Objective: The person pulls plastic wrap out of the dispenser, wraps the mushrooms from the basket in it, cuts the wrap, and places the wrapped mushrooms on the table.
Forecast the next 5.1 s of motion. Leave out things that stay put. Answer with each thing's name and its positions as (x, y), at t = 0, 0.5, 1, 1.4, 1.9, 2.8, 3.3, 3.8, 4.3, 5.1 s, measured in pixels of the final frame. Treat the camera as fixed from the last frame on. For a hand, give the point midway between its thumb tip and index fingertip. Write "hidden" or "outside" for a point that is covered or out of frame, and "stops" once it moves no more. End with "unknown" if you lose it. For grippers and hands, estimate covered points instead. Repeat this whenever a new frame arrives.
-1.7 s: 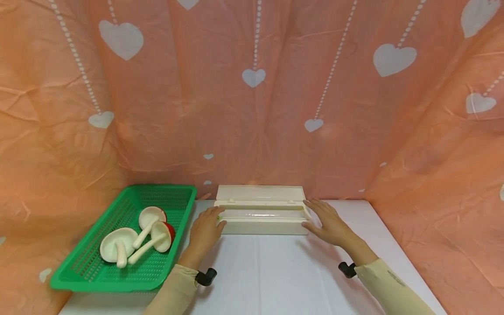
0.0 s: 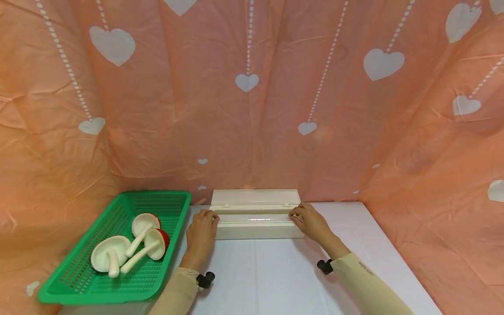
clear plastic wrap: (256, 220) (256, 219) (256, 219) (256, 217) (257, 214) (258, 207) (258, 204) (257, 199) (256, 196) (258, 192)
left hand: (215, 220) (216, 216) (217, 218) (215, 214) (215, 208) (213, 195) (213, 185) (212, 178) (210, 173) (209, 164)
right hand: (287, 218) (289, 216) (289, 215) (290, 213) (292, 206) (297, 194) (299, 188) (302, 181) (302, 176) (308, 170)

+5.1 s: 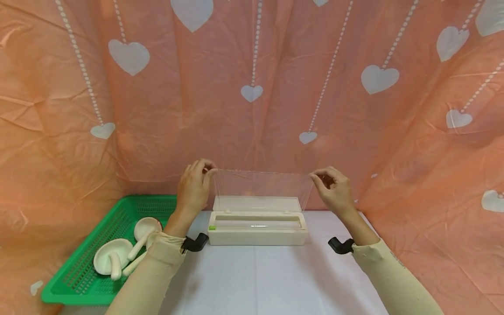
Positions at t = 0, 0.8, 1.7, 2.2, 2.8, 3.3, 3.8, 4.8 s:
clear plastic wrap: (260, 196) (262, 198) (263, 228) (265, 250) (262, 256) (260, 266) (260, 270) (259, 271)
left hand: (213, 169) (212, 176) (212, 225) (217, 264) (220, 282) (217, 304) (216, 314) outside
right hand: (308, 176) (314, 183) (321, 238) (319, 271) (308, 283) (303, 298) (303, 310) outside

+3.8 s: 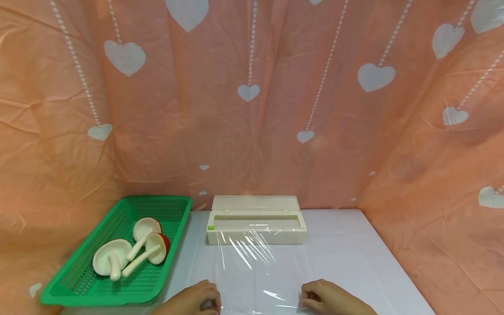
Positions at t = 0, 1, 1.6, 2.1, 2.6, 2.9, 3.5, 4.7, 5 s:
left hand: (215, 314) outside outside outside outside (206, 309) (188, 255) unknown

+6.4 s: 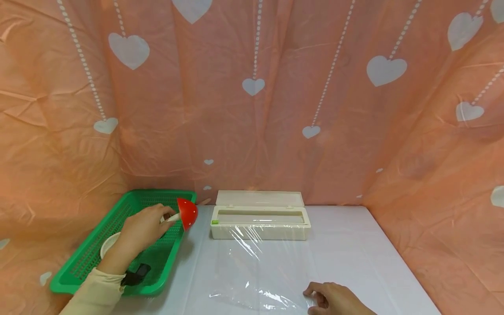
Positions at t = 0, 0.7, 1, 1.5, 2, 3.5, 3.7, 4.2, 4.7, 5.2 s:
red-capped toy mushroom: (180, 216) (233, 235) (250, 244) (270, 254) (275, 261) stops
left hand: (172, 223) (224, 239) (240, 247) (260, 258) (266, 264) (259, 264) (258, 264) (258, 265) (257, 264) (225, 289)
right hand: (304, 308) (304, 307) (303, 308) (302, 307) (302, 306) (302, 295) (300, 286) (289, 261) (283, 254) (283, 253)

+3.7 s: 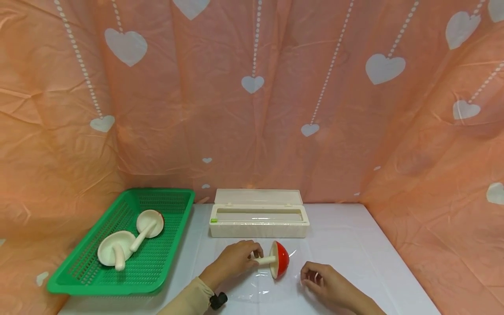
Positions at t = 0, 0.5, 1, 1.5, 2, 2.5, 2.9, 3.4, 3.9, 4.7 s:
clear plastic wrap: (261, 267) (259, 266) (259, 265) (256, 264) (253, 263) (256, 254) (259, 249) stops
left hand: (257, 262) (258, 263) (256, 262) (225, 287) (217, 282) (230, 248) (241, 248) (241, 254) (246, 251) (246, 255)
right hand: (299, 283) (289, 258) (282, 252) (283, 251) (281, 250) (282, 249) (281, 247) stops

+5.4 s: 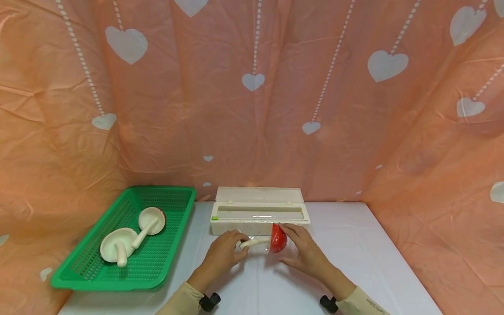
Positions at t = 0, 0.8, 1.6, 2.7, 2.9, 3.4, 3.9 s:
red-capped toy mushroom: (270, 240) (272, 227) (273, 211) (274, 188) (274, 186) (274, 182) (275, 179)
clear plastic wrap: (261, 237) (261, 226) (262, 214) (262, 198) (262, 197) (262, 193) (263, 190)
left hand: (245, 246) (248, 230) (249, 214) (248, 191) (247, 189) (247, 184) (248, 180)
right hand: (276, 242) (277, 227) (277, 214) (279, 190) (279, 188) (280, 184) (281, 180)

